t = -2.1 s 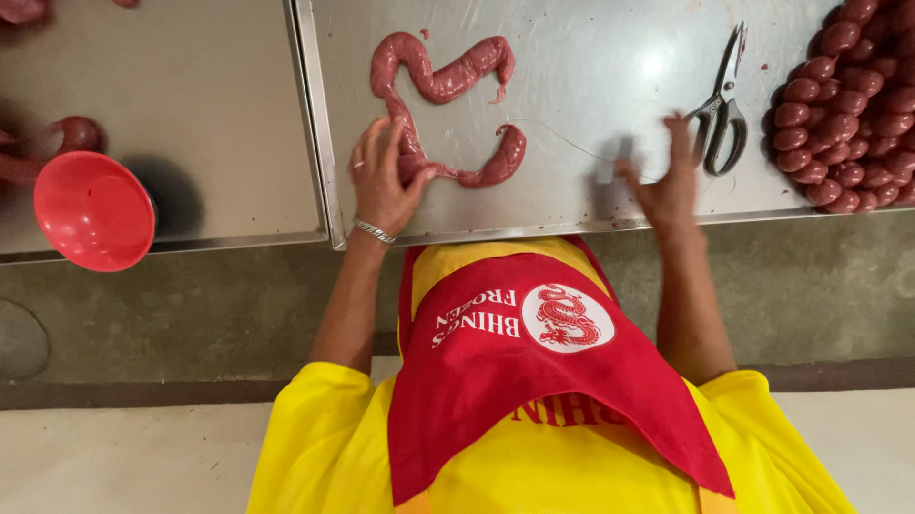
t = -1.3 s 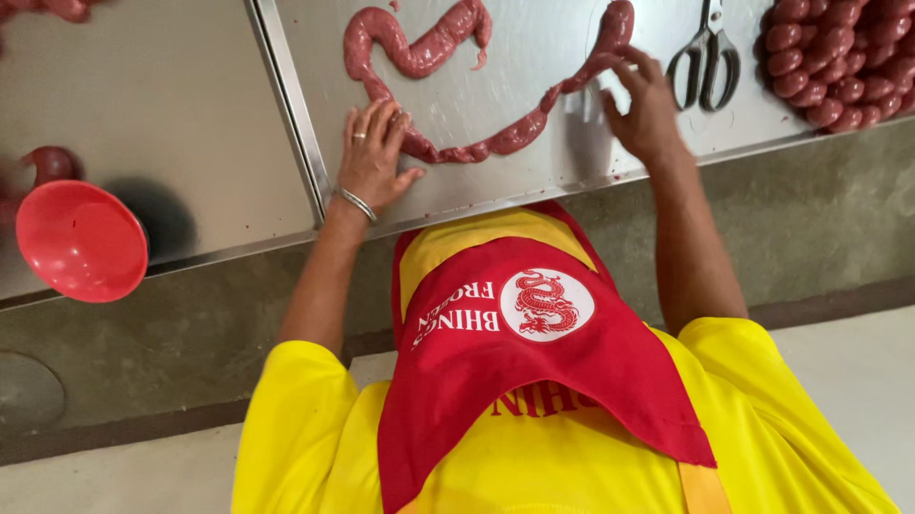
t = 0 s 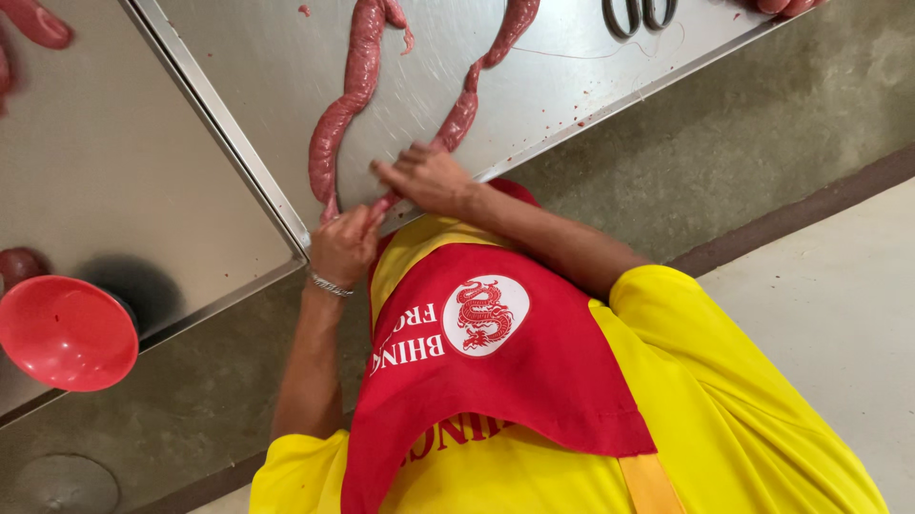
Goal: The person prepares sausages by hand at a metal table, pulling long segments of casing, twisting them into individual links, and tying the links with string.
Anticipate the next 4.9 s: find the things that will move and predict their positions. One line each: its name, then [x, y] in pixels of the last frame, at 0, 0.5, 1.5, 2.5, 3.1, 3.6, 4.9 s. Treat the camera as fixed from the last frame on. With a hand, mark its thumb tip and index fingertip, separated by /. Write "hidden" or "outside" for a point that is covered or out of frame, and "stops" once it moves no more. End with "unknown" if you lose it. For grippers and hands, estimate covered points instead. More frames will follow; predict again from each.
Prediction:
long red stuffed sausage casing: [350, 221] [356, 223] [372, 156] [381, 183] [435, 130] [440, 159] [447, 158]
left hand: [382, 217]/[372, 222] [372, 219]/[362, 223] [371, 170]/[368, 173] [357, 203]/[347, 202] [428, 144]/[404, 119] [356, 144]/[336, 135] [407, 50]/[418, 76]
right hand: [388, 192]/[381, 171] [417, 153]/[420, 138] outside [490, 81]/[500, 72] outside [448, 8]/outside outside

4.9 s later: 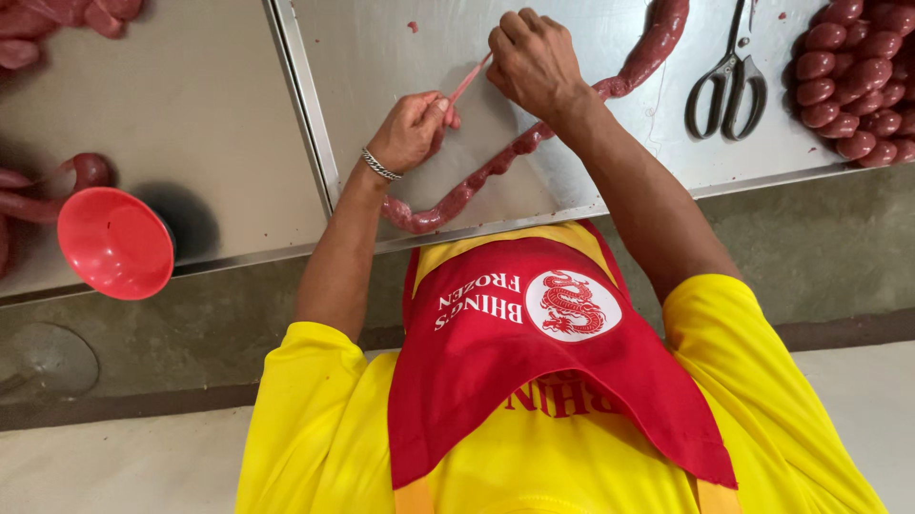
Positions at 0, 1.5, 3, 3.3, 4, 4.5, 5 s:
long red stuffed sausage casing: [455, 203] [435, 172] [416, 180] [420, 179] [419, 173] [409, 166] [418, 162]
left hand: [446, 101]/[449, 125] [129, 128]/[170, 184] [12, 169]/[78, 222] outside/[4, 302] outside outside/[3, 326] outside/[35, 303]
right hand: [502, 62]/[507, 53] [346, 218]/[343, 195] [428, 183]/[434, 174] [439, 170]/[458, 163] [461, 148]/[486, 151] [510, 137]/[529, 136] [542, 113]/[565, 118]

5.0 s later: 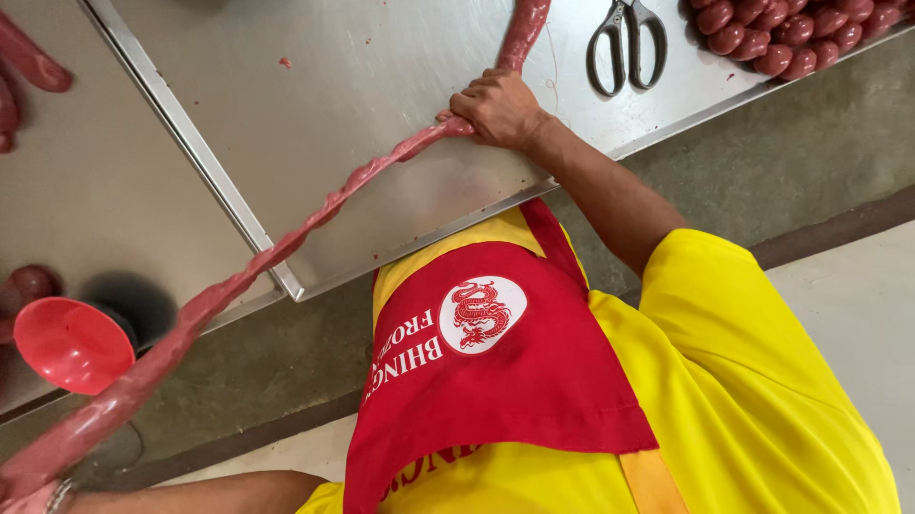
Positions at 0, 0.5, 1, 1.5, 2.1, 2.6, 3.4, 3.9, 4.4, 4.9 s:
long red stuffed sausage casing: [326, 211] [299, 211] [305, 183] [312, 177] [326, 186] [301, 249] [313, 229] [319, 211] [332, 213] [421, 142]
left hand: outside/[11, 450] [45, 335]/[125, 353] [137, 332]/[193, 345] [110, 351]/[168, 362] [51, 402]/[121, 404] outside/[72, 446] outside outside outside/[37, 409] [311, 208]/[329, 212]
right hand: [442, 119]/[469, 116] [395, 210]/[363, 156] [272, 334]/[269, 309] [271, 287]/[287, 266] [291, 273]/[299, 256] [302, 245]/[312, 232] [324, 211]/[334, 203] [341, 181]/[365, 173] [381, 177]/[403, 169] [334, 224]/[284, 177]

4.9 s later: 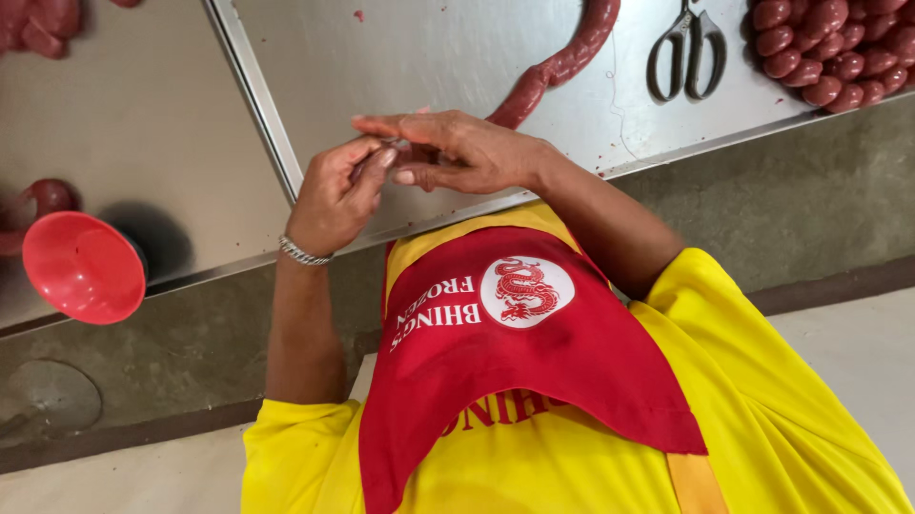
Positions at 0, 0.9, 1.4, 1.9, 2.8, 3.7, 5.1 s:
long red stuffed sausage casing: [508, 111] [459, 139] [448, 138] [449, 139] [418, 123] [393, 165] [354, 198]
left hand: [386, 156]/[397, 165] [345, 166]/[358, 197] [323, 159]/[337, 184] [266, 114]/[287, 146] [220, 143]/[255, 174] outside/[214, 44] [511, 197]/[483, 177]
right hand: [405, 176]/[367, 120] [451, 44]/[451, 44] [426, 31]/[428, 38] [424, 24]/[429, 42] [332, 195]/[337, 179] [389, 172]/[395, 159] [540, 176]/[546, 149]

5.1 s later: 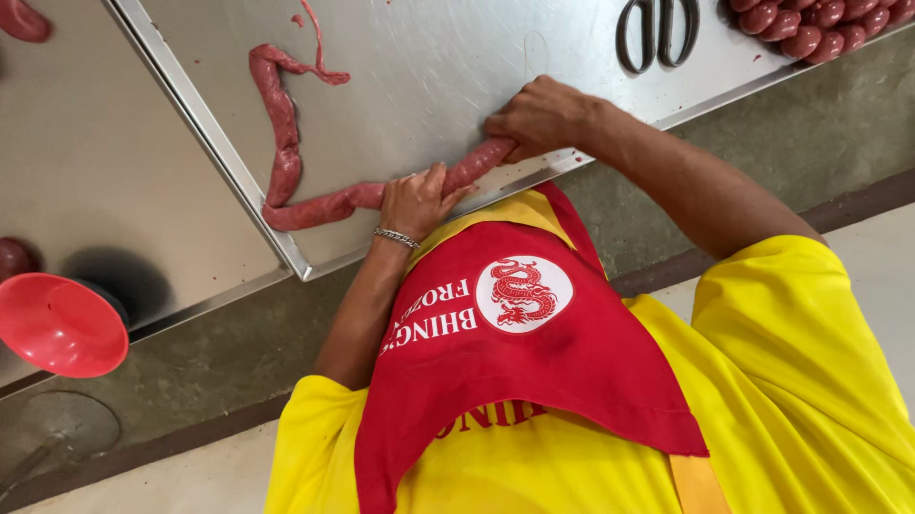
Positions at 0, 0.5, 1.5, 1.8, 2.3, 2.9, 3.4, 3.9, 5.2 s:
long red stuffed sausage casing: [307, 214] [280, 218] [268, 217] [277, 216] [281, 213] [301, 215] [289, 213] [278, 211] [285, 216]
thin white string: hidden [589, 83] [497, 120] [540, 135] [487, 137] [525, 140] [512, 110] [512, 133] [645, 130]
left hand: [471, 190]/[441, 172] [463, 170]/[420, 135] [443, 84]/[448, 115] [459, 101]/[461, 97] [470, 148]/[470, 99] [486, 144]/[496, 140] [477, 112]/[493, 105] [473, 113]/[489, 105] [485, 110]/[493, 122]
right hand: [498, 165]/[501, 135] [661, 35]/[651, 58] [551, 148]/[531, 148] [595, 159]/[576, 154] [488, 170]/[481, 95] [553, 128]/[546, 132] [508, 121]/[502, 80] [530, 154]/[529, 151] [753, 123]/[754, 119]

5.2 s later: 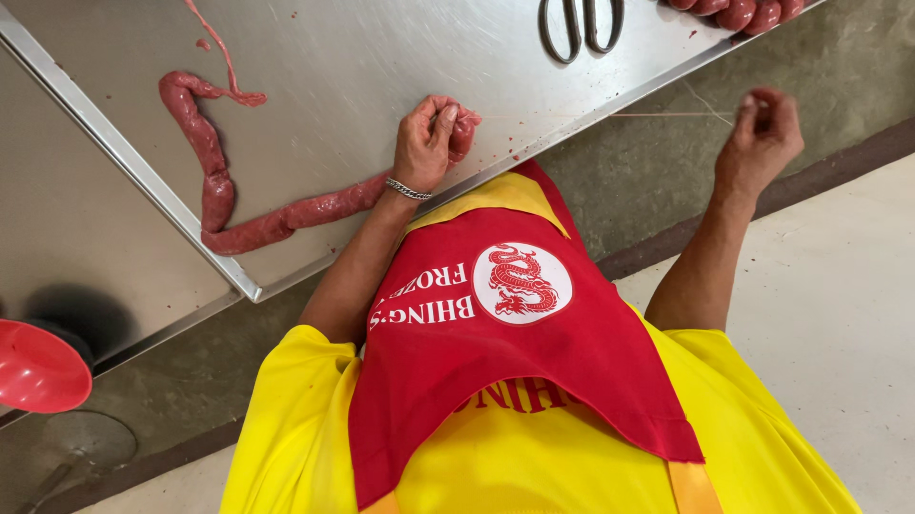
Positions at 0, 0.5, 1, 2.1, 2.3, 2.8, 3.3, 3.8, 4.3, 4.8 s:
long red stuffed sausage casing: [254, 234] [238, 240] [235, 229] [253, 229] [252, 231] [248, 229] [242, 230] [239, 227] [229, 228] [233, 237]
thin white string: [629, 116] [501, 146] [544, 175] [497, 137] [495, 127] [503, 130] [505, 125] [471, 132] [487, 151] [653, 97]
left hand: [456, 105]/[466, 116] [444, 123]/[451, 134] [452, 123]/[457, 133] [478, 123]/[478, 103] [482, 132]/[474, 98] [468, 129]/[478, 129] [442, 115]/[455, 117] [464, 122]/[473, 111] [443, 126]/[453, 130] [437, 167]/[402, 109]
right hand: [750, 96]/[752, 92] [551, 153]/[542, 154] [595, 203]/[593, 204] [499, 150]/[501, 138] [504, 126]/[500, 120] [524, 120]/[529, 123] [547, 148]/[555, 148] [471, 147]/[471, 140] [523, 164]/[539, 162] [701, 72]/[699, 79]

